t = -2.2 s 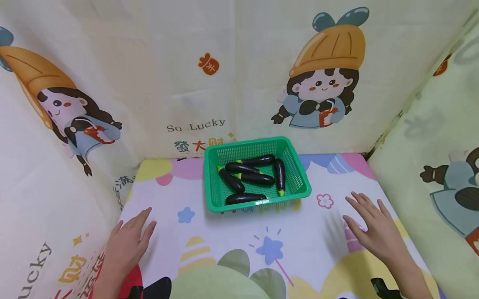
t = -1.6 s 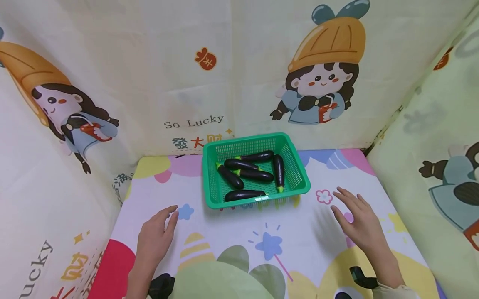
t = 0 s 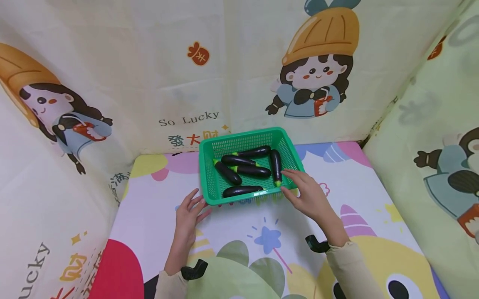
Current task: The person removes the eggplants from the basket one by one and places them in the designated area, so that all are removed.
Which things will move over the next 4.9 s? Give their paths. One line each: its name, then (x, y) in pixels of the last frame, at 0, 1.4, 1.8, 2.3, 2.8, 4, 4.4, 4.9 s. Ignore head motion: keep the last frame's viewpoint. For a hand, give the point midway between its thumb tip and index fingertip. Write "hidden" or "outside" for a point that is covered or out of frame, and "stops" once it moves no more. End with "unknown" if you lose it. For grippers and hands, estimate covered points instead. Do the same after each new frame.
dark purple eggplant: (253, 171) (253, 171) (251, 169) (250, 170) (250, 170) (254, 166) (257, 165) (264, 159)
right hand: (282, 182) (250, 168) (249, 169) (248, 171) (249, 172) (257, 166) (259, 165) (268, 160)

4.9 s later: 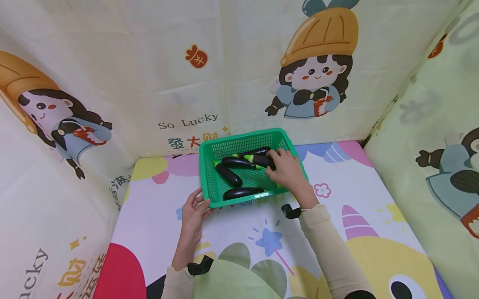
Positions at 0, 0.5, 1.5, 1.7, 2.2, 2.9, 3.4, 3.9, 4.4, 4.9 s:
dark purple eggplant: (264, 161) (279, 158) (302, 156) (305, 157) (313, 163) (314, 173) (316, 179) stops
right hand: (268, 162) (282, 159) (306, 158) (310, 159) (318, 164) (319, 176) (320, 181) stops

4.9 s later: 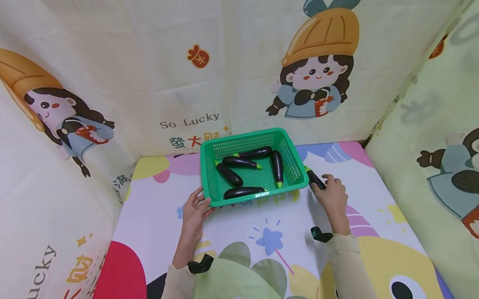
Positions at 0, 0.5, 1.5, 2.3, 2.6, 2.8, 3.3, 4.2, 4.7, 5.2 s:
right hand: (321, 181) (322, 174) (285, 171) (257, 176) (248, 180) (244, 182) (241, 187) (240, 193) (241, 193) (246, 190)

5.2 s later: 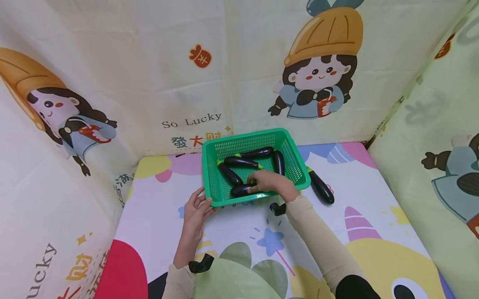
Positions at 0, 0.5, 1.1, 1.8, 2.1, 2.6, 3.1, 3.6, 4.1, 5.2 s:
dark purple eggplant: (245, 189) (247, 182) (250, 175) (267, 166) (277, 161) (290, 157) (308, 158) (323, 162) (327, 166) (323, 174)
right hand: (247, 190) (249, 184) (252, 176) (270, 166) (279, 162) (294, 160) (313, 160) (328, 164) (332, 170) (328, 174)

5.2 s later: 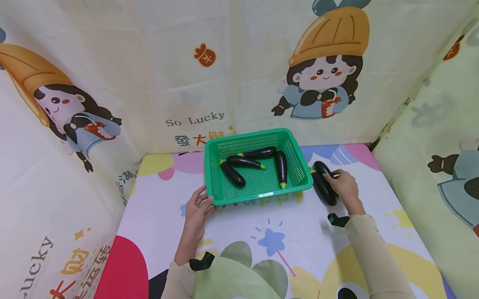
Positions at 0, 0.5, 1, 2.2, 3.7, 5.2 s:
right hand: (331, 176) (330, 176) (332, 176) (337, 176) (335, 179) (317, 163)

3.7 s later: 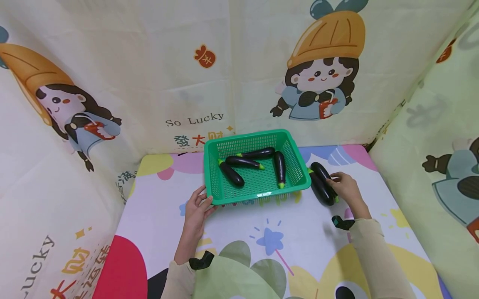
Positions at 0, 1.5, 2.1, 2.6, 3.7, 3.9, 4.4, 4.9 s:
right hand: (332, 178) (315, 163) (297, 158) (283, 159) (278, 160) stops

